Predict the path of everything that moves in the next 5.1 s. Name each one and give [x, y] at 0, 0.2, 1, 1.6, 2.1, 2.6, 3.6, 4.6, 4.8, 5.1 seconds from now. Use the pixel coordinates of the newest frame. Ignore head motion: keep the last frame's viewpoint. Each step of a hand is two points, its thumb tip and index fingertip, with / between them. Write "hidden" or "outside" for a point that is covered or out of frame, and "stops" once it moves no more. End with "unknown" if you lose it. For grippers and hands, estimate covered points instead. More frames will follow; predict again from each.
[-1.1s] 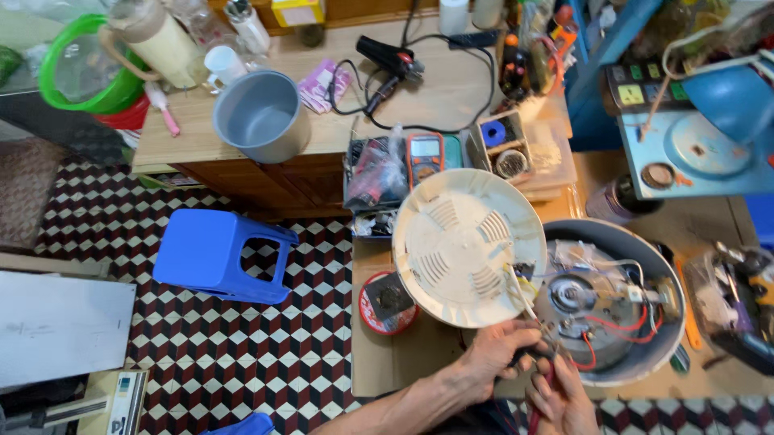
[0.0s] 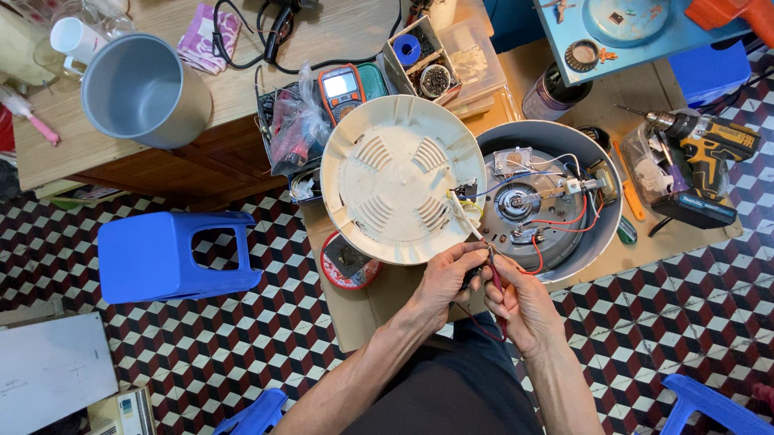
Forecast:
red multimeter probe: [496, 275] [496, 277] [494, 283] [495, 337] hidden hidden hidden hidden hidden hidden
white sleeved wire: [466, 217] [464, 217] [465, 217] [468, 219] [468, 219] [468, 219] [459, 201] stops
left hand: [481, 251]/[489, 249] [481, 251]/[489, 250] [481, 253]/[490, 250] [473, 268]/[482, 269] [422, 266]/[423, 279] [434, 269]/[420, 248] [479, 233]/[468, 227] [465, 223]/[462, 227] [462, 222]/[464, 224] [460, 227]/[467, 221]
right hand: [502, 258]/[490, 260] [503, 258]/[492, 259] [503, 260]/[490, 262] [504, 303]/[487, 293] [445, 288]/[439, 267] [552, 330]/[544, 347] [589, 192]/[587, 175] [594, 206]/[591, 197] stops

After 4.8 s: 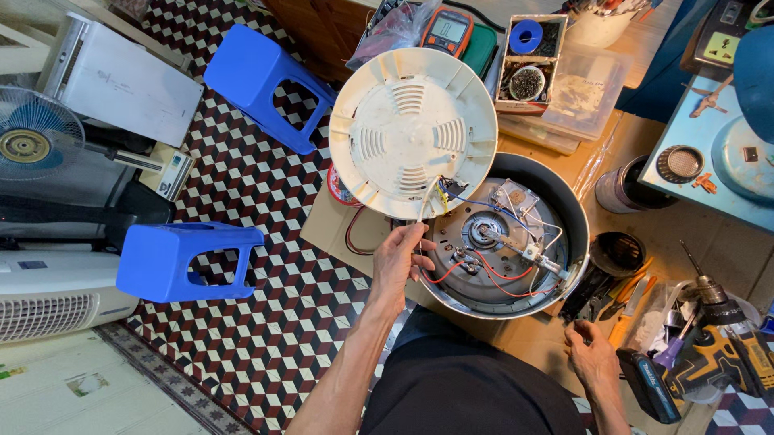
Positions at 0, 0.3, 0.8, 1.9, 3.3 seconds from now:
white sleeved wire: [426, 201] [425, 203] [424, 202] [430, 216] [422, 221]
left hand: [418, 225]/[425, 231] [412, 227]/[430, 231] [412, 232]/[427, 234] [426, 254]/[432, 251] [409, 268]/[413, 263]
right hand: [568, 327]/[578, 322] [568, 326]/[578, 320] [567, 327]/[576, 319] [564, 331]/[576, 321] [620, 315]/[631, 329]

